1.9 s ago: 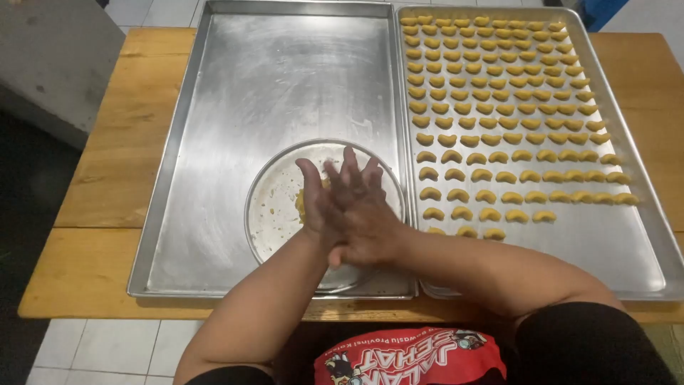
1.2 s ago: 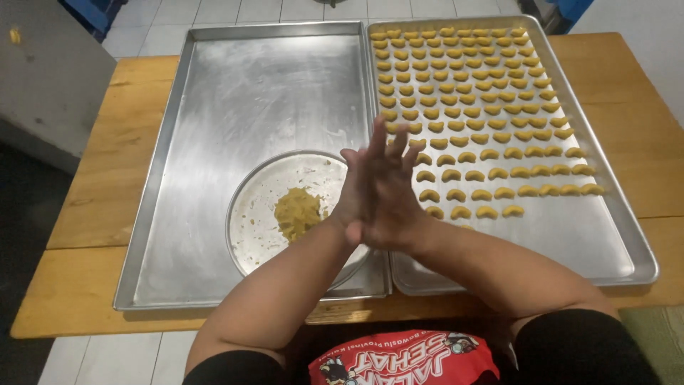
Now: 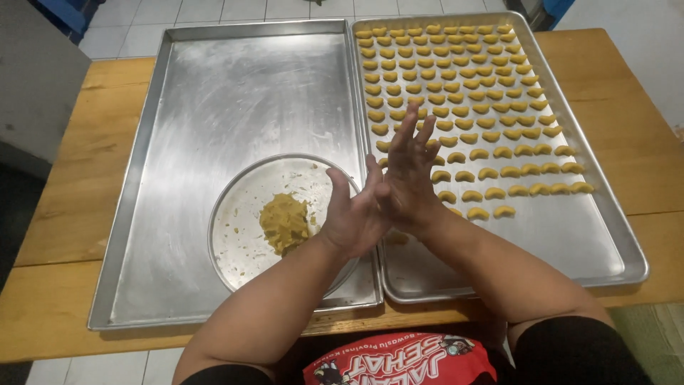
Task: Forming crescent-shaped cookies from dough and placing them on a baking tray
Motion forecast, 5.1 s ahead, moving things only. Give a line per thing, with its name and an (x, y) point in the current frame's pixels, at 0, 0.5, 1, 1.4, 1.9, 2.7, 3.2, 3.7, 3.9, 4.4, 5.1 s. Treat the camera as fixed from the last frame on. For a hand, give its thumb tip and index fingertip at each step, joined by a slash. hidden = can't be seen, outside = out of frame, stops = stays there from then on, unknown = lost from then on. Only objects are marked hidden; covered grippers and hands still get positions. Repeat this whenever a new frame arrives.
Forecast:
small yellow dough piece: hidden hidden hidden hidden hidden hidden (355, 193) (358, 206) (360, 198) (406, 195) (479, 230)
left hand: (314, 176)/(390, 153) (318, 182)/(386, 148) (321, 181)/(386, 152) (319, 191)/(385, 151) (318, 194)/(382, 151) (339, 251)/(359, 171) (293, 169)/(353, 160) (313, 155)/(348, 141) (333, 164)/(359, 148) (341, 179)/(357, 154) (465, 204)/(444, 187)
right hand: (378, 197)/(405, 116) (354, 180)/(401, 129) (362, 162)/(404, 120) (366, 167)/(415, 117) (378, 186)/(414, 115) (349, 191)/(390, 137) (361, 199)/(360, 183) (361, 213)/(354, 201) (363, 199)/(361, 193) (411, 194)/(407, 182) (480, 230)/(476, 222)

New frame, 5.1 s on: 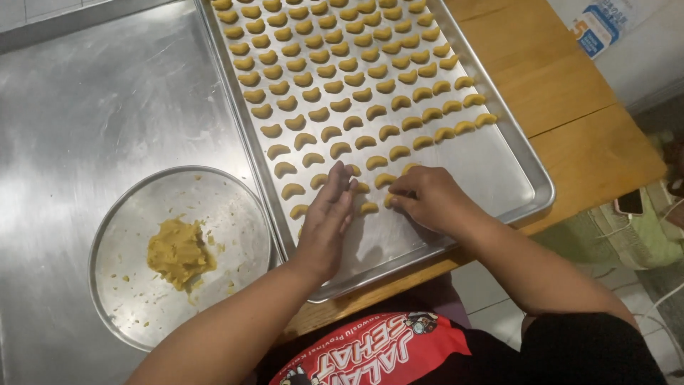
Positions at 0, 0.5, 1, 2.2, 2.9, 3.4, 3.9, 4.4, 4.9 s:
left hand: (347, 193)/(338, 167) (349, 196)/(339, 165) (306, 190)/(302, 160) (72, 192)/(95, 169) (114, 181)/(157, 159) (146, 181)/(210, 162) (104, 207)/(173, 177) (149, 206)/(184, 197) (120, 211)/(209, 156)
right hand: (393, 198)/(389, 189) (405, 203)/(402, 192) (402, 206)/(400, 187) (213, 225)/(206, 224) (187, 198)/(185, 206) (202, 234)/(193, 230) (181, 296)/(127, 223) (183, 256)/(148, 173) (186, 226)/(174, 133)

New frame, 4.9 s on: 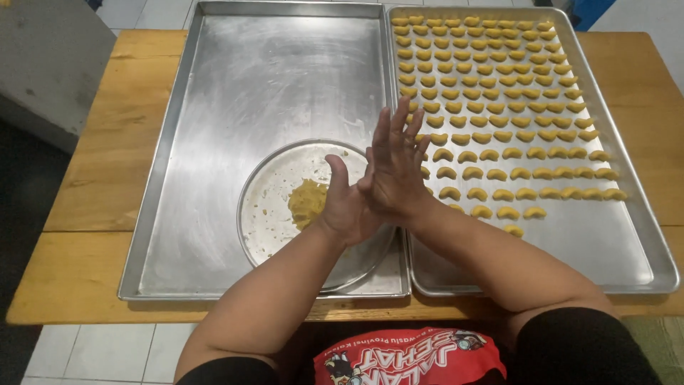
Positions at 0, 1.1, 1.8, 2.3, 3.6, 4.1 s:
left hand: (316, 155)/(398, 137) (310, 192)/(359, 136) (324, 154)/(409, 131) (317, 160)/(407, 141) (321, 157)/(410, 142) (338, 160)/(413, 147)
right hand: (360, 185)/(382, 111) (327, 279)/(320, 195) (362, 183)/(395, 110) (368, 157)/(389, 123) (353, 201)/(381, 118) (344, 213)/(370, 130)

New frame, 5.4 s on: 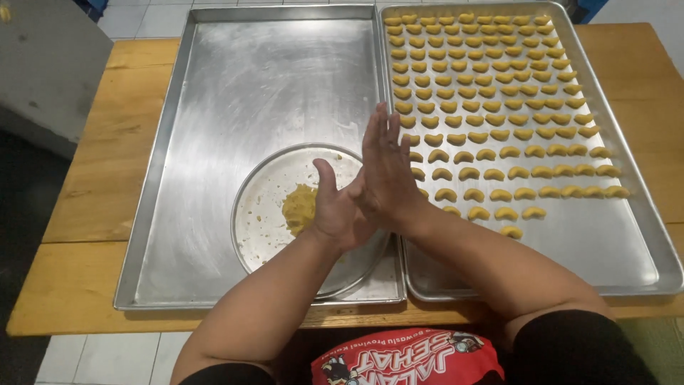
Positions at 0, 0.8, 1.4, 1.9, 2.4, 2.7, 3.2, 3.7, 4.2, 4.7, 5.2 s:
small yellow dough piece: hidden hidden hidden hidden (362, 187) (357, 188) (434, 224) (525, 226) (582, 205) (576, 204) hidden
left hand: (305, 165)/(383, 145) (290, 157)/(372, 153) (296, 164)/(397, 147) (299, 163)/(392, 143) (304, 166)/(384, 156) (294, 162)/(371, 150) (392, 168)/(416, 154) (474, 192)/(466, 186) (503, 187)/(493, 181) (510, 197)/(490, 185) (402, 150)/(395, 138)
right hand: (344, 187)/(374, 116) (329, 202)/(347, 139) (357, 171)/(377, 112) (361, 162)/(384, 111) (357, 175)/(392, 99) (363, 195)/(364, 175) (416, 230)/(413, 217) (483, 231)/(480, 218) (555, 210)/(556, 202) (564, 213)/(562, 206) (529, 214)/(529, 198)

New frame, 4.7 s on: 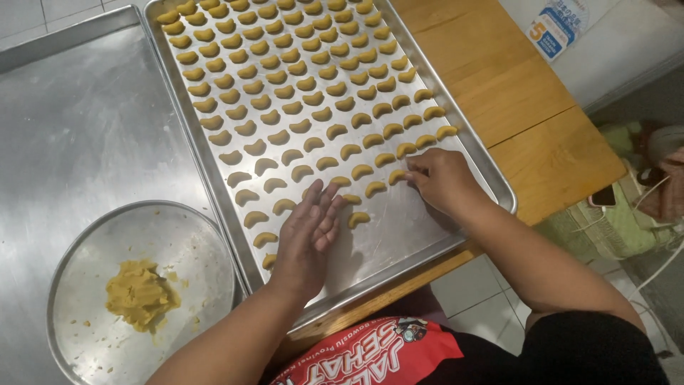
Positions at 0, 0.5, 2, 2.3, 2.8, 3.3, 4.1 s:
small yellow dough piece: hidden hidden (168, 270) (160, 267) (117, 269) (90, 279) hidden
left hand: (319, 204)/(319, 182) (171, 207)/(184, 180) (35, 253)/(58, 230) (50, 244)/(88, 217) (72, 240)/(139, 205) outside/(78, 207) (25, 322)/(54, 229)
right hand: (408, 175)/(407, 167) (371, 194)/(367, 177) (179, 275)/(166, 274) (164, 262)/(153, 263) (120, 291)/(105, 294) (148, 228)/(126, 221) (94, 348)/(48, 255)

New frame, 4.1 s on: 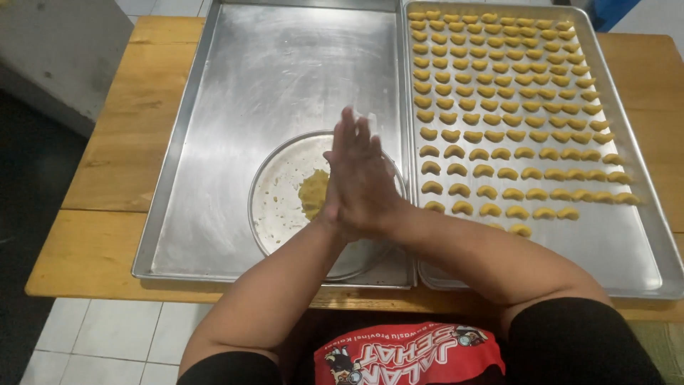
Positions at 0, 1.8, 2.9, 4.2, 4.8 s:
left hand: (300, 169)/(342, 117) (402, 197)/(439, 159) (370, 154)/(442, 130) (385, 222)/(417, 149) (364, 157)/(437, 132)
right hand: (328, 213)/(341, 131) (383, 270)/(413, 166) (404, 219)/(441, 132) (404, 233)/(430, 140) (402, 223)/(427, 139)

